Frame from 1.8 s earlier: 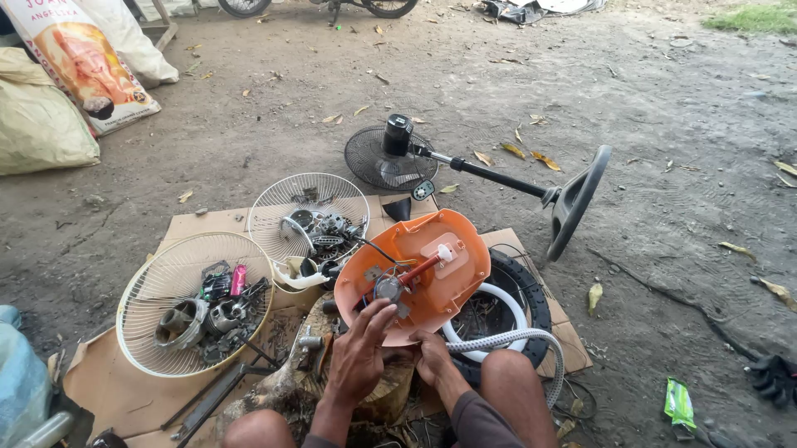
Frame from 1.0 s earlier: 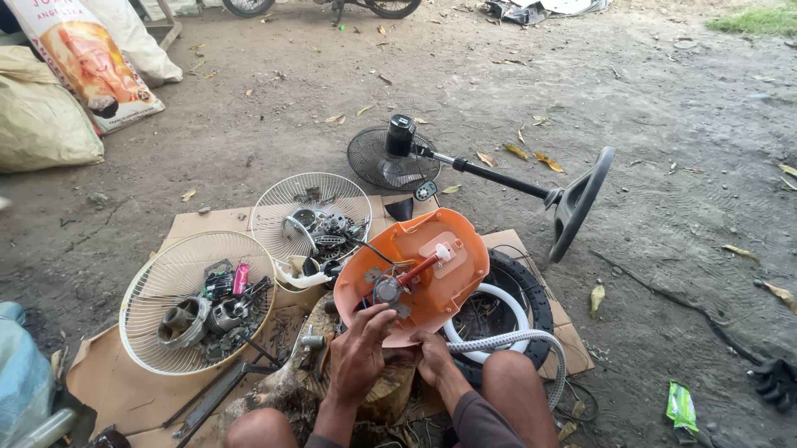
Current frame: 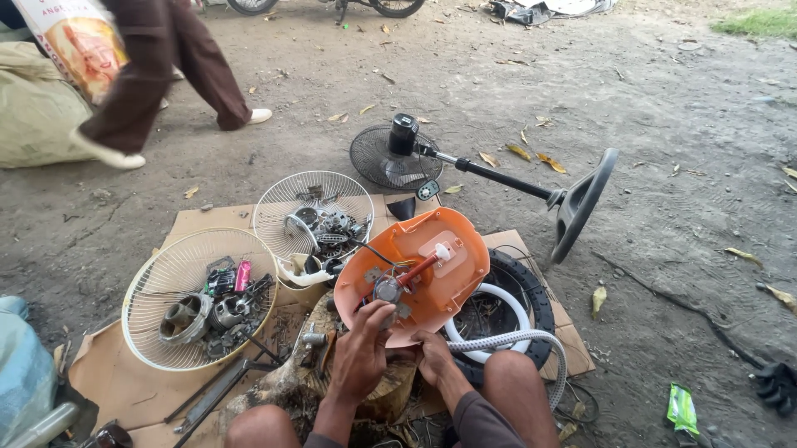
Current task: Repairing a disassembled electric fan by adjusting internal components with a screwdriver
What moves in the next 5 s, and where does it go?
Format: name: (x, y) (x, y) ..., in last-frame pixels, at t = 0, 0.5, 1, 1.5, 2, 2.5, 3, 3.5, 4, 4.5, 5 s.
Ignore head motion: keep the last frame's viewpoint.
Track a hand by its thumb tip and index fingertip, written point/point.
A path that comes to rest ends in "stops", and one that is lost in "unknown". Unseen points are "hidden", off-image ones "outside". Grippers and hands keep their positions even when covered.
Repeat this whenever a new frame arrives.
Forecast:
left hand: (389, 329)/(392, 307) (393, 330)/(375, 308) (405, 334)/(380, 314) (397, 326)/(385, 310) (388, 326)/(395, 307) (392, 329)/(394, 303) (390, 329)/(387, 306) (387, 324)/(379, 309) (401, 335)/(375, 317) (390, 332)/(391, 311) (395, 340)/(377, 316)

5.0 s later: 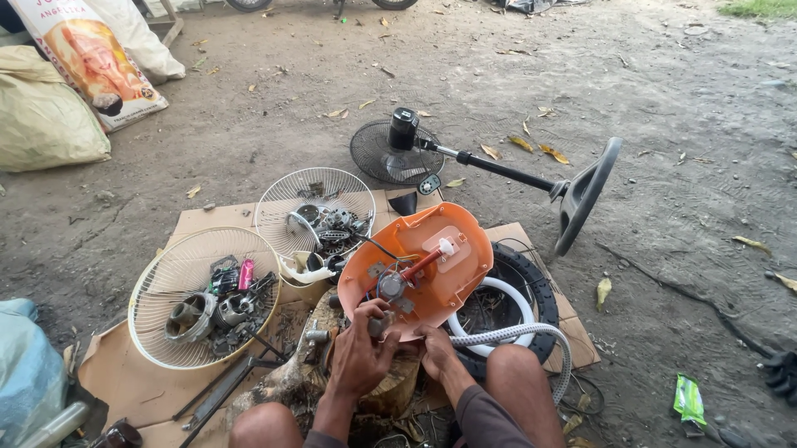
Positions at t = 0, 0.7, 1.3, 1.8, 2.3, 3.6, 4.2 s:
left hand: (396, 335)/(379, 311) (391, 331)/(380, 310) (393, 332)/(388, 308) (389, 324)/(379, 303) (397, 320)/(383, 297) stops

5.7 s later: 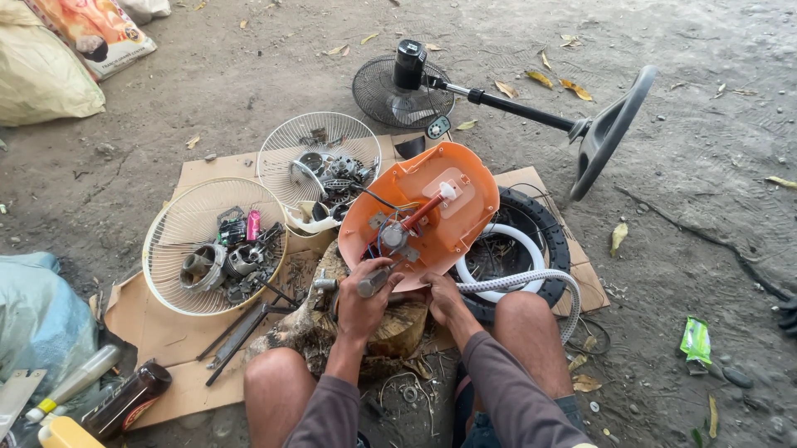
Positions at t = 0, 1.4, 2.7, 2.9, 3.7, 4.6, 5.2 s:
dark-handled screwdriver: (377, 277) (369, 279) (360, 279) (359, 278) (365, 269) (368, 266) (377, 267)
left hand: (404, 273)/(392, 261) (400, 272)/(389, 262) (386, 269)/(383, 262) (385, 269)/(373, 261) (381, 264)/(374, 249) (386, 258)/(389, 251) (399, 267)/(397, 253)
right hand: (422, 280)/(427, 265) (421, 279)/(427, 265) (422, 272)/(424, 264) (423, 273)/(426, 264) (426, 276)/(421, 274) (422, 282)/(422, 242) (401, 249)/(410, 242)

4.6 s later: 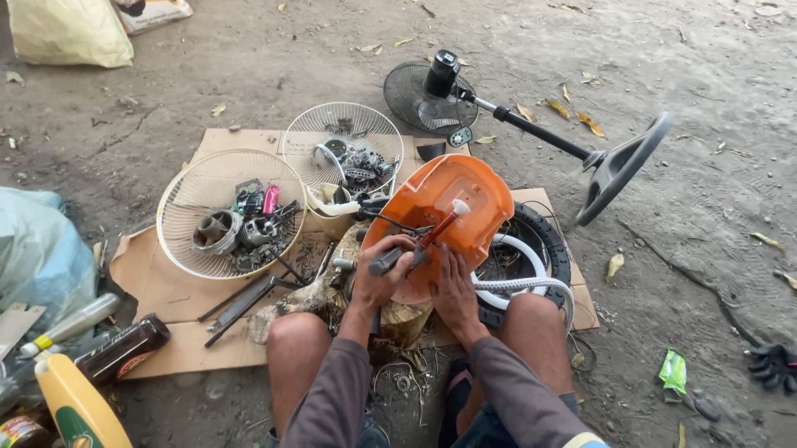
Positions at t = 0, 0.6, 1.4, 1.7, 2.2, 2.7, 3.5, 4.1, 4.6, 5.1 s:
orange plastic appliance housing: (442, 224) (449, 226) (476, 235) (486, 226) (487, 227) (486, 228) (488, 227) (487, 230) stops
dark-handled screwdriver: (392, 258) (402, 261) (410, 256) (427, 264) (451, 286) (446, 289) (449, 287) (463, 293) (484, 289) (488, 287)
left hand: (412, 253)/(416, 247) (423, 264)/(424, 251) (424, 260)/(422, 242) (426, 279)/(429, 252) (447, 312)/(450, 281) (444, 313)/(447, 281) (447, 314)/(450, 281) (466, 318)/(472, 292) (493, 311)/(494, 290) (508, 312)/(498, 284)
right hand: (433, 283)/(443, 244) (421, 247)/(428, 242) (450, 245)/(455, 242) (452, 233)/(450, 239) (461, 233)/(457, 230) (463, 233)/(459, 229) (463, 232)/(458, 229) (462, 236)/(460, 233) stops

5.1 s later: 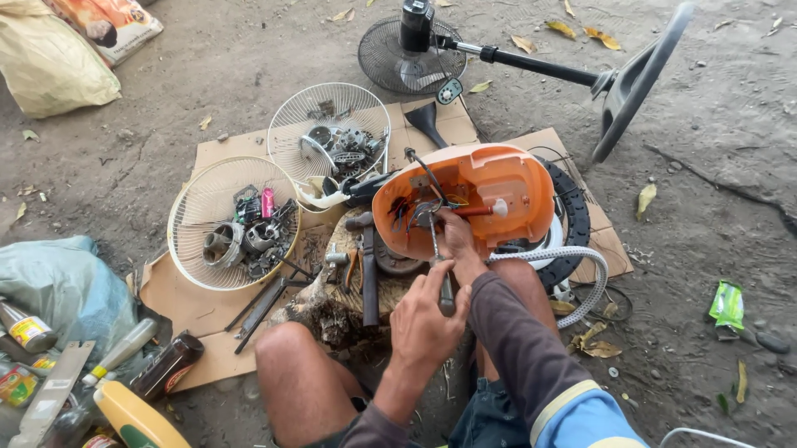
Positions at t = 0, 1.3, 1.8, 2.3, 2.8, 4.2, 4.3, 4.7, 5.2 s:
dark-handled screwdriver: (441, 268) (431, 244) (427, 243) (431, 240) (431, 235) (402, 269) (400, 274) (394, 266) (395, 263)
left hand: (465, 291)/(453, 262) (447, 277)/(432, 269) (426, 278)/(423, 244) (432, 279)/(426, 251) (426, 267)/(426, 245) (396, 292)/(391, 276) (397, 297)/(388, 278) (394, 293)/(386, 268) (398, 289)/(386, 263)
right hand: (438, 205)/(442, 207) (437, 209)/(439, 208) (442, 209)/(445, 210) (435, 206)/(442, 206) (438, 206)/(444, 208) (426, 213)/(427, 216) (423, 212)/(428, 212) (444, 204)/(443, 201) (430, 195)/(444, 207)

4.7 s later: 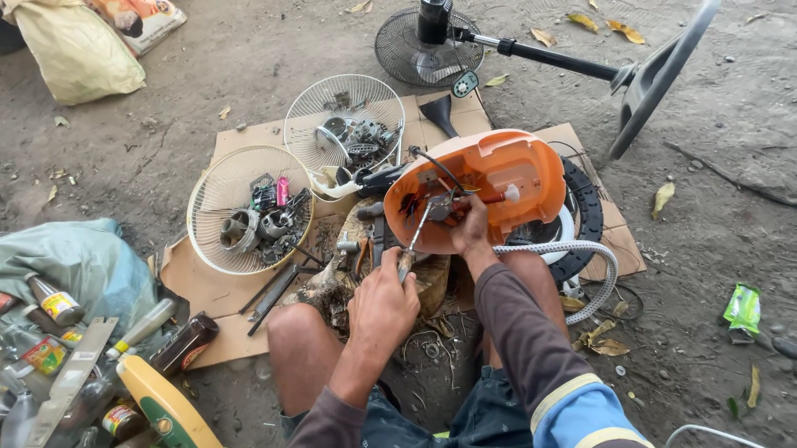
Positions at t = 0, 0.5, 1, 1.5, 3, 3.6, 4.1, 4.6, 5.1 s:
dark-handled screwdriver: (410, 251) (410, 249) (430, 243) (430, 230) (427, 225) (428, 225) (428, 223) (424, 217) (425, 215)
left hand: (409, 277)/(401, 254) (412, 274)/(401, 249) (438, 274)/(424, 244) (434, 250)/(423, 226) (432, 247)/(420, 223) (432, 247)/(420, 223) (433, 246)/(421, 221) (435, 238)/(425, 217) (438, 217)/(428, 216)
right hand: (459, 196)/(458, 193) (446, 186)/(459, 199) (453, 186)/(459, 196) (445, 187)/(452, 198) (450, 186)/(455, 195) (447, 188)/(452, 194) (448, 185)/(452, 194) (448, 194)/(451, 199) (456, 197)/(456, 200)

